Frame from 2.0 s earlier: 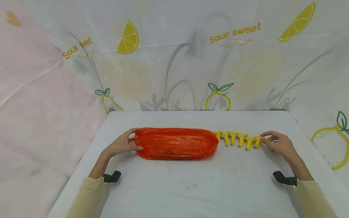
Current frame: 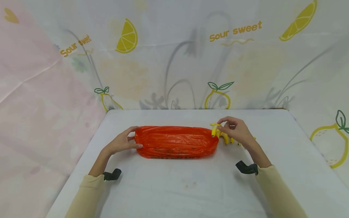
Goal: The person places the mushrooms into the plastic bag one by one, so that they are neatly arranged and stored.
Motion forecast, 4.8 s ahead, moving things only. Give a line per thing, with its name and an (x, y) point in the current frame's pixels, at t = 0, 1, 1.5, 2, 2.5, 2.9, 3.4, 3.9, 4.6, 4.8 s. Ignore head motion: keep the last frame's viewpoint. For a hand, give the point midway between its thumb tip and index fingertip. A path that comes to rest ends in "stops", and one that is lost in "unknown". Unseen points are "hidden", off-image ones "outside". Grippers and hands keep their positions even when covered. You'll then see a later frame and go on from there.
yellow toy mushroom: (214, 129) (185, 131) (171, 133) (159, 135) (151, 139) stops
right hand: (216, 126) (186, 128) (171, 131) (158, 133) (150, 136) (148, 138) (148, 136) (150, 138) stops

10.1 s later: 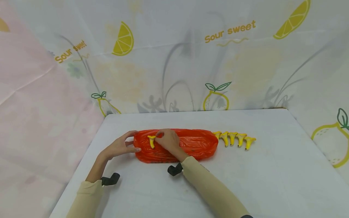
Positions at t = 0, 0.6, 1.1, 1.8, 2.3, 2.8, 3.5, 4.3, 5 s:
right hand: (152, 137) (159, 137) (171, 134) (195, 131) (210, 130) (224, 129) (239, 133) (246, 137) (252, 143)

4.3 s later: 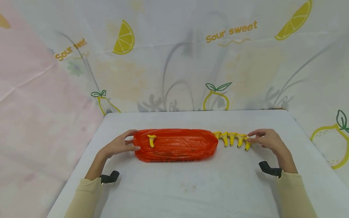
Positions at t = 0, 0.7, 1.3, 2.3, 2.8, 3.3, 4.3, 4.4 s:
yellow toy mushroom: (248, 143) (250, 143) (250, 141) (234, 133) (222, 130) (213, 130) (194, 131) (192, 132)
right hand: (245, 138) (252, 143) (252, 140) (237, 131) (225, 129) (216, 128) (196, 130) (194, 130)

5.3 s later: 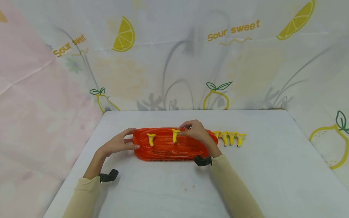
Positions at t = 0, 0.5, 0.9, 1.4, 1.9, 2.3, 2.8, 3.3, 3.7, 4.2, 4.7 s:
yellow toy mushroom: (175, 134) (165, 134) (160, 136) (158, 138) stops
right hand: (175, 132) (165, 132) (160, 135) (158, 137) (157, 139) (157, 138) (163, 136) (172, 137) (184, 137) (199, 134) (212, 134)

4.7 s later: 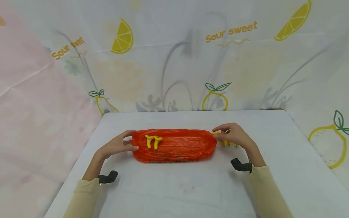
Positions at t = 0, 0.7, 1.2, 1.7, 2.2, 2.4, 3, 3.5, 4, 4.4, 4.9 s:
yellow toy mushroom: (239, 139) (239, 139) (239, 139) (239, 140) (242, 140) (243, 141) (238, 137) (227, 133) (215, 131) (204, 130) (193, 133)
right hand: (211, 135) (228, 137) (233, 137) (236, 137) (243, 139) (245, 140) (241, 135) (230, 132) (217, 129) (206, 129) (194, 130)

